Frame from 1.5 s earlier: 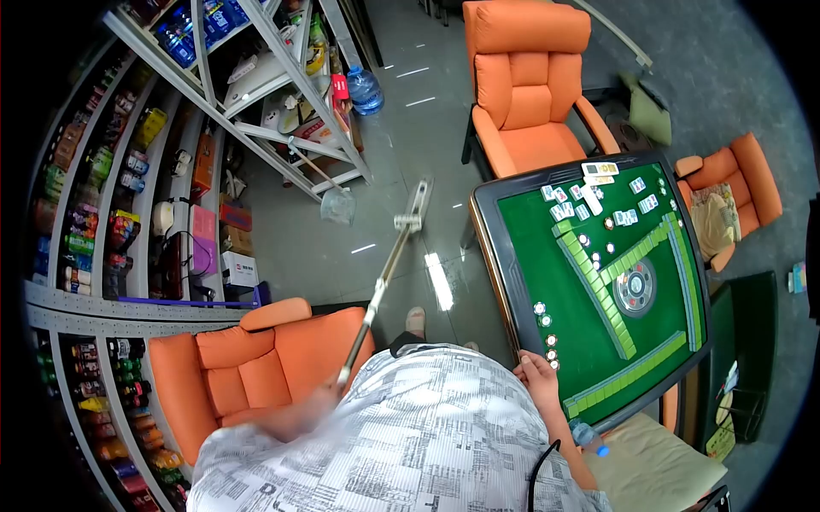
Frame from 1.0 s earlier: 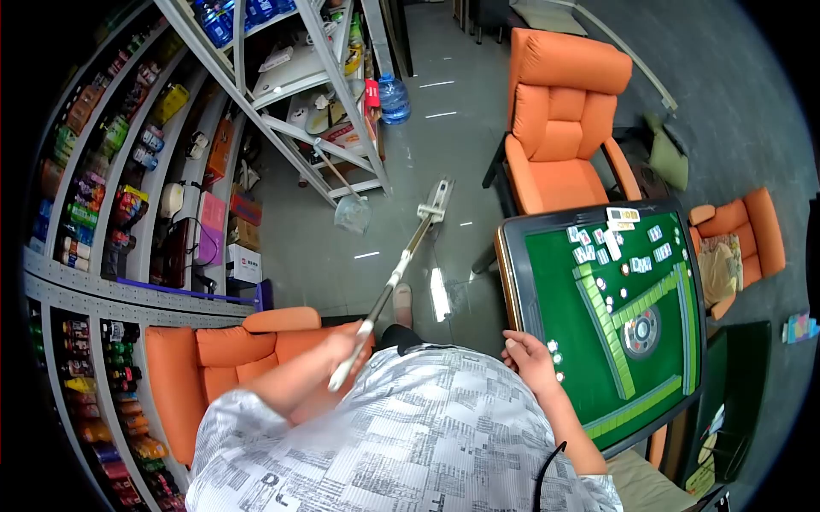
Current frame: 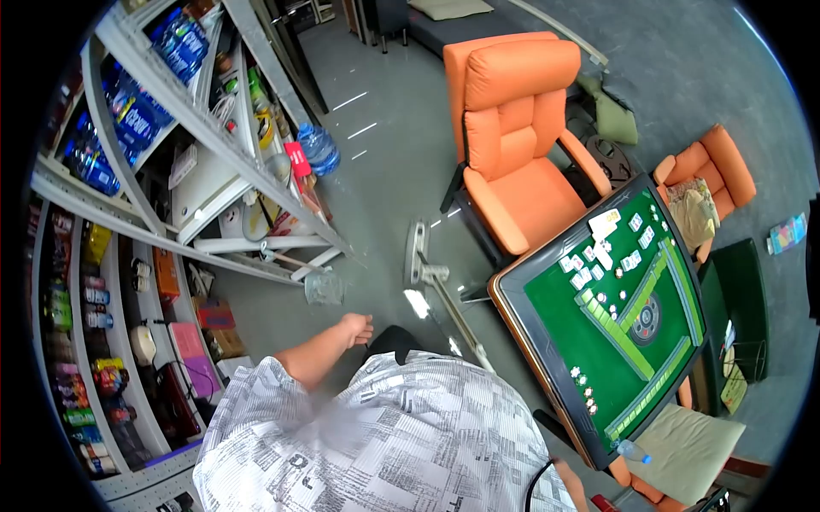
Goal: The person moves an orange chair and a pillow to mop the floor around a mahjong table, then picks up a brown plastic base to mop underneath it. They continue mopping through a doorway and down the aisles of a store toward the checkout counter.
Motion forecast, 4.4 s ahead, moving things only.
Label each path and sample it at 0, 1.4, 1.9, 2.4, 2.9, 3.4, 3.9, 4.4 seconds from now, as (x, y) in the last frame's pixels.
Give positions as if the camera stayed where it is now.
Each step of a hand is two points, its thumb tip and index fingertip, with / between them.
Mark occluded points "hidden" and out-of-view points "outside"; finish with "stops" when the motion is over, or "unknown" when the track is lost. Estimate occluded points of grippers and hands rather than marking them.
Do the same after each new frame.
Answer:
flat mop with long handle: (459, 320) (419, 247) (424, 323) (433, 302) (426, 261) (429, 349) (412, 205) (438, 306)
orange armchair: (519, 154) (489, 105) (477, 101) (477, 101) (475, 97) (485, 117) (490, 136) (491, 140)
left hand: (374, 312)/(375, 320) (500, 66)/(488, 60) (389, 135)/(382, 120) (415, 29)/(395, 18) (427, 14)/(417, 11) (434, 32)/(428, 24) (446, 43)/(435, 38) (446, 45)/(433, 31)
right hand: (538, 465)/(540, 460) (399, 422)/(397, 441) (402, 470)/(408, 488) (437, 467)/(440, 486) (388, 416)/(390, 446) (421, 441)/(425, 466) (407, 447)/(411, 446) (461, 419)/(473, 438)

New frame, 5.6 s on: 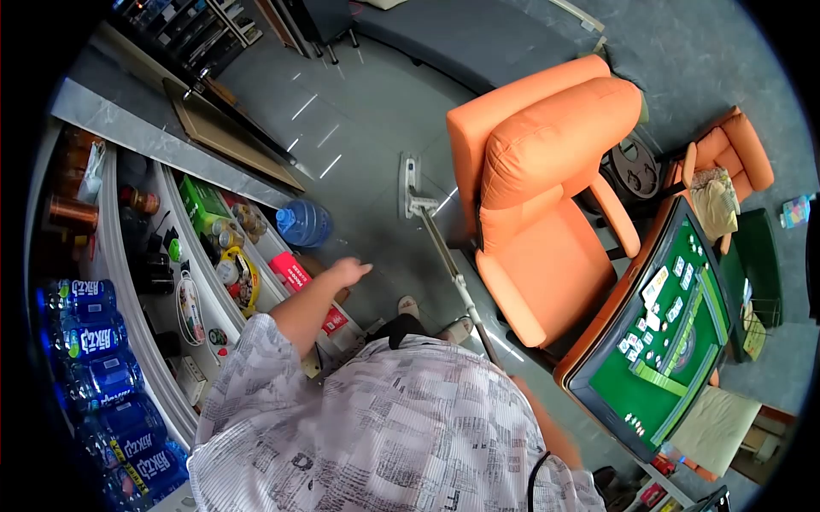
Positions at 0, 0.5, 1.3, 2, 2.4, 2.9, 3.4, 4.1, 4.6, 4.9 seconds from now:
flat mop with long handle: (459, 282) (438, 278) (372, 117) (378, 35) (375, 50) (346, 13) (317, 3) (302, 9) (291, 12) (279, 12)
left hand: (373, 269)/(360, 271) (355, 286)/(344, 285) (310, 150)/(309, 157) (289, 154)/(286, 162) (311, 84)/(311, 90) (359, 29)/(368, 25) (347, 14)/(342, 18) (335, 19)/(334, 21) (318, 21)/(317, 22) (304, 22)/(303, 22)
right hand: (493, 371)/(495, 372) (488, 265)/(488, 280) (407, 170)/(399, 193) (409, 51)/(412, 59) (412, 56)/(411, 62) (349, 7)/(356, 9) outside outside outside outside

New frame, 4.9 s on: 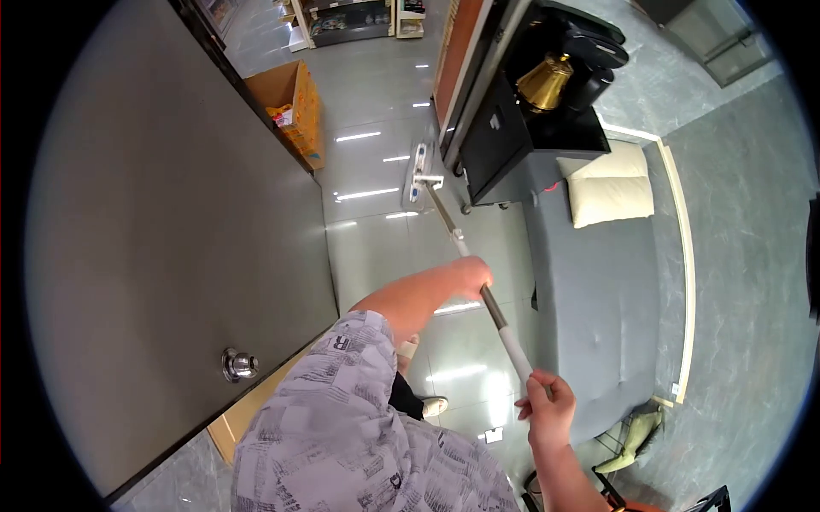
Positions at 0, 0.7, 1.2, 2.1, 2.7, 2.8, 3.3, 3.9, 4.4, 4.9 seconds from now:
flat mop with long handle: (461, 243) (395, 249) (398, 465) outside (522, 420) (537, 394) (536, 435) outside outside outside
left hand: (477, 294)/(477, 288) (448, 262)/(430, 270) (445, 426)/(429, 434) (503, 489)/(496, 483) (512, 412)/(508, 410) (517, 401)/(514, 396) (493, 443)/(497, 440) (478, 504)/(483, 505) outside outside
right hand: (534, 381)/(532, 377) (506, 376)/(494, 373) outside outside outside outside outside outside outside outside

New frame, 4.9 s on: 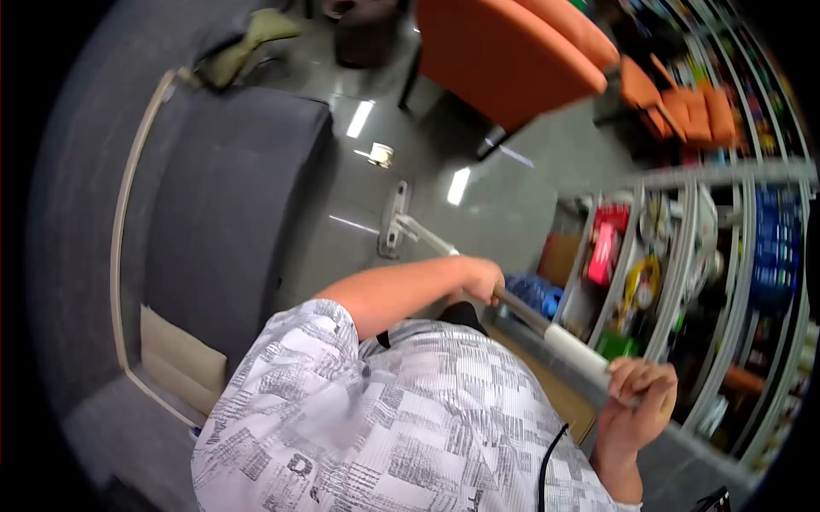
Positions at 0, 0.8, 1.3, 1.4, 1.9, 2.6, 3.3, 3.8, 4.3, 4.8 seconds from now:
flat mop with long handle: (454, 253) (514, 427) (476, 407) (471, 388) (531, 288) (631, 161) (647, 77) (654, 55) (650, 35) (651, 38)
left hand: (487, 303)/(494, 302) (501, 399)/(508, 387) (354, 295)/(348, 283) (357, 275)/(350, 265) (494, 224)/(490, 211) (642, 51)/(643, 45) (672, 42)/(671, 40) (610, 33)/(604, 30) (627, 15)/(622, 14) (636, 6)/(631, 5)
right hand: (676, 375)/(641, 387) outside outside outside/(441, 507) (483, 407)/(496, 394) (624, 223)/(623, 217) (653, 105)/(650, 108) (658, 75)/(656, 78) (657, 55)/(655, 55) (672, 64)/(670, 65)

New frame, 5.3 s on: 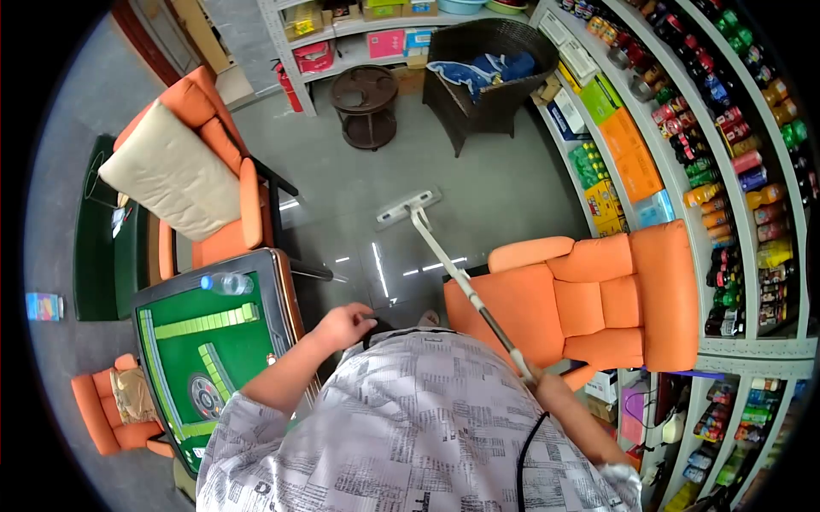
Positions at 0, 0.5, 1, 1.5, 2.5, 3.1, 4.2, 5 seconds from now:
flat mop with long handle: (463, 282) (451, 183) (415, 135) (396, 103) (496, 106) (458, 137) (469, 98) (386, 70)
round brown plastic side table: (365, 104) (365, 104) (365, 104) (365, 104) (365, 104) (365, 104) (327, 160) (330, 171)
left hand: (372, 325)/(368, 315) (396, 223)/(395, 218) (448, 181)/(447, 177) (443, 133)/(437, 132) (532, 130)/(532, 128) (377, 105)/(378, 119) (333, 168)/(338, 174) (338, 183)/(345, 189)
right hand: (527, 385)/(529, 359) (527, 268)/(530, 247) (512, 140)/(507, 130) (500, 53)/(488, 50) (614, 87)/(614, 91) (514, 126)/(524, 133) (545, 105)/(554, 103) (463, 49)/(469, 44)

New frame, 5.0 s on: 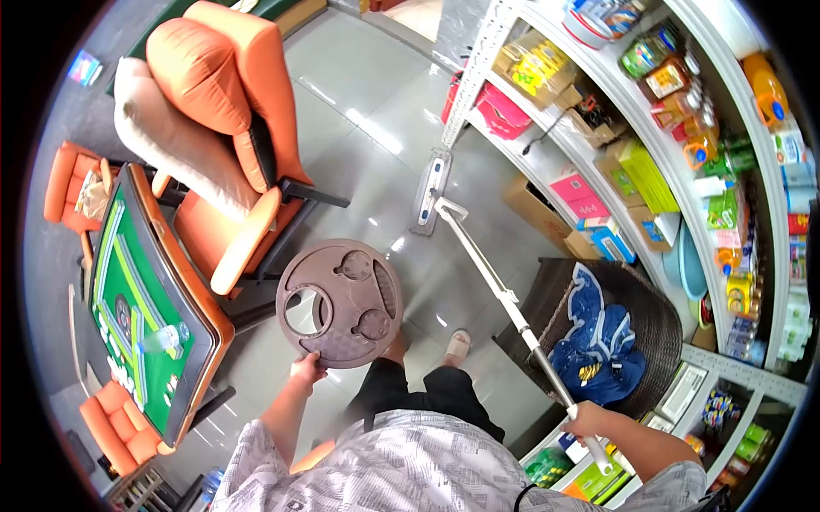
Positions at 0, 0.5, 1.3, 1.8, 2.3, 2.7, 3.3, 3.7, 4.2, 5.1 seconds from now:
flat mop with long handle: (507, 301) (490, 218) (505, 304) (508, 426) (508, 405) (503, 396) (509, 383) (484, 387) (459, 400) (468, 398)
round brown plastic side table: (340, 303) (345, 352) (363, 378) (374, 300) (493, 233) (520, 251) stops
orange armchair: (231, 160) (231, 160) (231, 160) (231, 160) (231, 160) (231, 160) (231, 160) (231, 160) (239, 130) (308, 91)
large cream pillow: (177, 143) (177, 143) (177, 143) (177, 143) (177, 143) (177, 143) (177, 143) (177, 143) (187, 118) (263, 44)
left hand: (317, 353)/(320, 359) (340, 411)/(343, 415) (349, 432)/(353, 435) (346, 366)/(348, 372) (476, 276)/(472, 285) (506, 285)/(502, 295) (367, 255)/(350, 255) (142, 168)/(156, 168) (155, 146)/(182, 140) (242, 43)/(262, 52)
right hand: (561, 430)/(573, 433) (539, 302)/(551, 297) (576, 372)/(579, 368) (565, 503)/(569, 498) (589, 490)/(589, 480) (602, 452)/(603, 442) (597, 403)/(600, 390) (575, 408)/(585, 393) (543, 454)/(561, 441) outside

